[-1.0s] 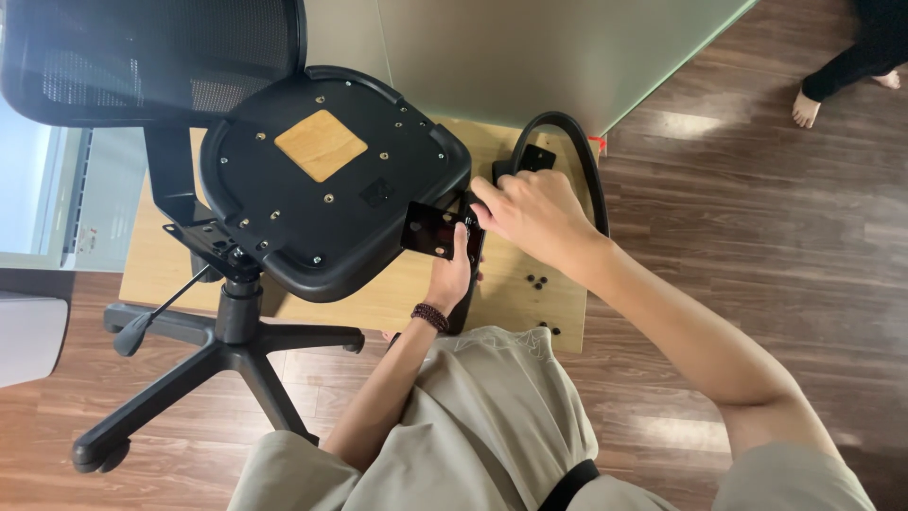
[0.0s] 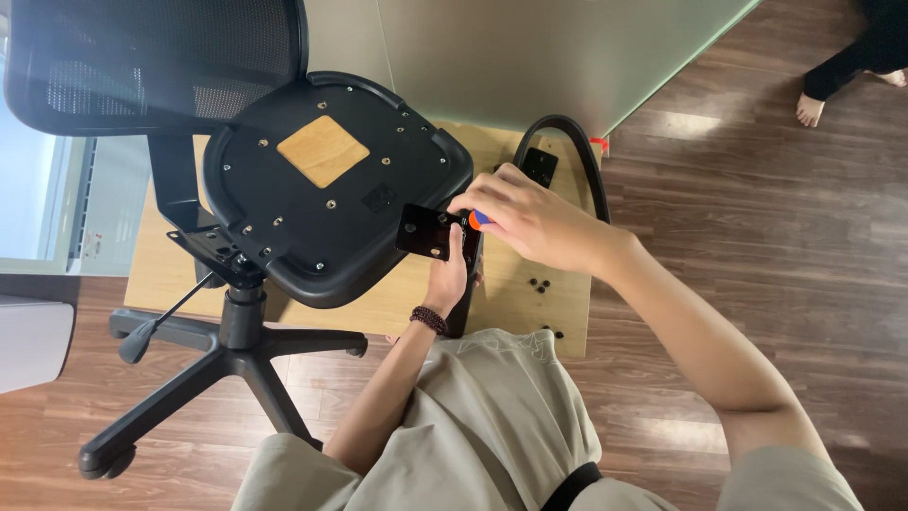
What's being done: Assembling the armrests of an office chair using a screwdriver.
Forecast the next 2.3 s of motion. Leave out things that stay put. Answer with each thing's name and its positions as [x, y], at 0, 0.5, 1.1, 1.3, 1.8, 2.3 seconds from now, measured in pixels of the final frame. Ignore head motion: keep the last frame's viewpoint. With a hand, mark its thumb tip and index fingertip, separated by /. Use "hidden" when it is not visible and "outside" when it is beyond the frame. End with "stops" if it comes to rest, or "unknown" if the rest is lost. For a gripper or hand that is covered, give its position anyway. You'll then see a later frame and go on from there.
orange and blue screwdriver: [478, 219] [483, 201] [490, 232] [502, 218] [493, 212] [488, 206]
right hand: [479, 229]/[456, 207] [469, 224]/[466, 192] [456, 230]/[467, 197] [474, 231]/[505, 209] [513, 212]/[498, 197] [487, 213]/[482, 187]

